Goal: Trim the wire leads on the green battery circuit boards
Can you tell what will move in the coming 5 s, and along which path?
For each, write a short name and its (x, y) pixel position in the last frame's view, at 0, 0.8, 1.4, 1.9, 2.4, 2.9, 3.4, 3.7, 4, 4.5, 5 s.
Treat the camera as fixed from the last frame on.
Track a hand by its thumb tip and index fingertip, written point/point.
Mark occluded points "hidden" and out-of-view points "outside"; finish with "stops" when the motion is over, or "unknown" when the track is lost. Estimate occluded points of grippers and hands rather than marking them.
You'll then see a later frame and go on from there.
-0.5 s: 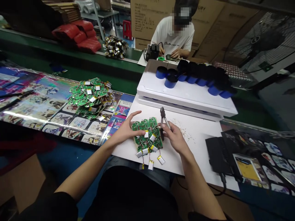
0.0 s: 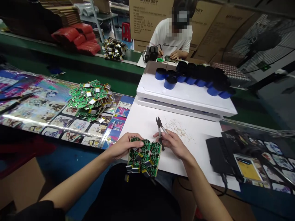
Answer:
grey-handled wire cutters: (160, 129) (161, 118) (162, 118) (162, 116) (157, 121) (157, 121) (156, 121) (154, 121) (156, 124) (156, 122) (160, 125)
green circuit board panel with batteries: (144, 157) (148, 117) (145, 117) (147, 117) (140, 111) (140, 110) (140, 111) (136, 107) stops
left hand: (145, 144)/(143, 145) (145, 103)/(140, 107) (146, 104)/(140, 108) (145, 104)/(146, 109) (136, 98)/(139, 102) (136, 98)/(138, 102) (136, 100)/(141, 102) (131, 96)/(136, 97) (129, 95)/(134, 97) (128, 94)/(131, 95) (129, 95)/(132, 98)
right hand: (161, 132)/(156, 137) (160, 119)/(156, 119) (160, 121)/(158, 117) (163, 118)/(159, 119) (156, 123)/(153, 120) (156, 124)/(154, 120) (159, 123)/(154, 128) (155, 127)/(150, 121) (155, 127)/(151, 124) (156, 122)/(153, 123) (156, 124)/(158, 131)

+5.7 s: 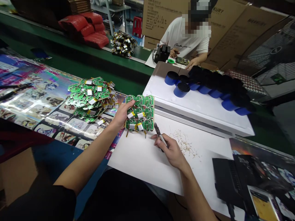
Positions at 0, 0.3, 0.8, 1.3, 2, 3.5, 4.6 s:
grey-handled wire cutters: (160, 134) (160, 138) (158, 142) (173, 136) (170, 141) (196, 159) (179, 157)
green circuit board panel with batteries: (140, 113) (140, 114) (134, 109) (141, 122) (157, 144) (157, 149) (137, 147)
left hand: (135, 99)/(138, 104) (135, 100)/(137, 103) (129, 95)/(136, 96) (125, 112)/(131, 113) (156, 146)/(154, 146) (150, 149)/(155, 146) (134, 124)/(146, 127)
right hand: (157, 140)/(155, 144) (157, 140)/(156, 145) (159, 143)/(153, 149) (169, 144)/(167, 146) (169, 148)/(182, 158) (188, 165)/(193, 173) (183, 167)/(178, 169)

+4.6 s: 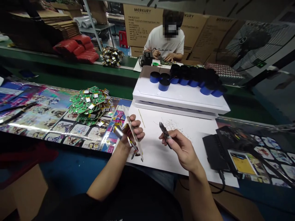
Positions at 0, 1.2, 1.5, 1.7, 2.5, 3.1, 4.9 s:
grey-handled wire cutters: (165, 133) (157, 138) (155, 137) (157, 139) (156, 151) (153, 125) (193, 141)
green circuit board panel with batteries: (134, 136) (143, 138) (142, 138) (140, 136) (140, 136) (123, 132) (130, 133)
thin beige circuit board edge strip: (142, 118) (142, 118) (142, 118) (142, 118) (142, 118) (142, 118) (187, 137)
thin beige circuit board edge strip: hidden hidden hidden hidden hidden (147, 117) (189, 137)
left hand: (128, 117)/(139, 119) (137, 132)/(139, 131) (137, 131)/(139, 129) (135, 130)/(135, 127) (135, 128)/(135, 127) (119, 126)/(117, 124) (127, 128)/(126, 126)
right hand: (168, 139)/(166, 143) (158, 136)/(155, 143) (158, 135)/(150, 139) (158, 141)/(153, 136) (159, 151)/(155, 162) (156, 127)/(156, 135) (192, 146)/(193, 150)

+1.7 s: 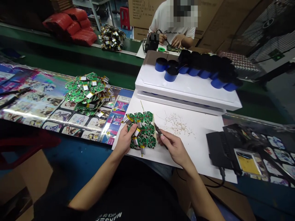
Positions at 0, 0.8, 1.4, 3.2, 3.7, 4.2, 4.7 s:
grey-handled wire cutters: (160, 133) (158, 146) (157, 118) (196, 137) (184, 141) (183, 144) (183, 145)
green circuit board panel with batteries: (142, 130) (141, 129) (124, 124) (132, 126) (136, 127) (132, 132) (132, 112)
thin beige circuit board edge strip: (142, 107) (142, 107) (142, 107) (191, 133) (195, 136) stops
thin beige circuit board edge strip: hidden hidden (150, 110) (193, 133) (197, 136) stops
left hand: (136, 123)/(137, 120) (137, 121)/(137, 119) (119, 118)/(118, 116) (128, 120)/(127, 118) (139, 121)/(138, 114) (140, 126)/(143, 122) (122, 105)/(122, 100)
right hand: (160, 135)/(155, 130) (161, 146)/(156, 157) (159, 121)/(158, 129) (195, 142)/(195, 145) (177, 142)/(176, 145) stops

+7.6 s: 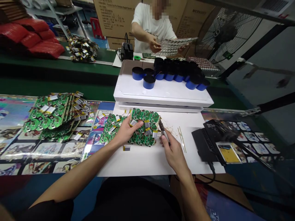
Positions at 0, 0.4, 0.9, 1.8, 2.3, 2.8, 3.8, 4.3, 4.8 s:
grey-handled wire cutters: (164, 131) (163, 133) (163, 138) (163, 141) (160, 141) (161, 145) (157, 151) (171, 151) (191, 156)
green circuit board panel with batteries: (144, 127) (144, 128) (141, 124) (142, 125) (142, 125) (140, 123) (140, 124) (153, 132) (153, 132)
left hand: (144, 121)/(143, 117) (143, 121)/(143, 116) (140, 117)/(139, 112) (141, 118)/(140, 113) (141, 118)/(140, 113) (139, 115)/(137, 111) (139, 116)/(139, 113) (152, 134)/(149, 128) (152, 120)/(151, 113)
right hand: (163, 135)/(160, 128) (162, 136)/(157, 134) (164, 143)/(160, 133) (162, 145)/(158, 134) (160, 145)/(155, 142) (160, 149)/(155, 141) (159, 153)/(152, 152) (171, 154)/(169, 160) (191, 158)/(187, 160)

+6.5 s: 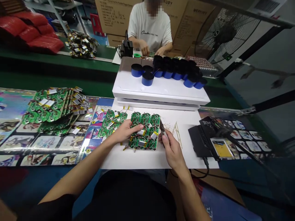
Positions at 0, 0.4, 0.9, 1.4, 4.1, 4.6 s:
grey-handled wire cutters: (163, 131) (162, 134) (162, 141) (161, 146) (167, 146) (164, 145)
green circuit board panel with batteries: (145, 131) (145, 134) (145, 130) (143, 127) (115, 127) (115, 127)
green circuit board panel with batteries: (46, 106) (46, 106) (46, 106) (46, 106) (34, 98) hidden
left hand: (147, 126)/(131, 132) (145, 126)/(135, 133) (144, 125)/(131, 131) (143, 121)/(136, 127) outside unknown
right hand: (163, 135)/(159, 129) (163, 135)/(155, 136) (163, 144)/(156, 142) (163, 148)/(157, 149) (170, 144)/(162, 141) (169, 143)/(161, 141)

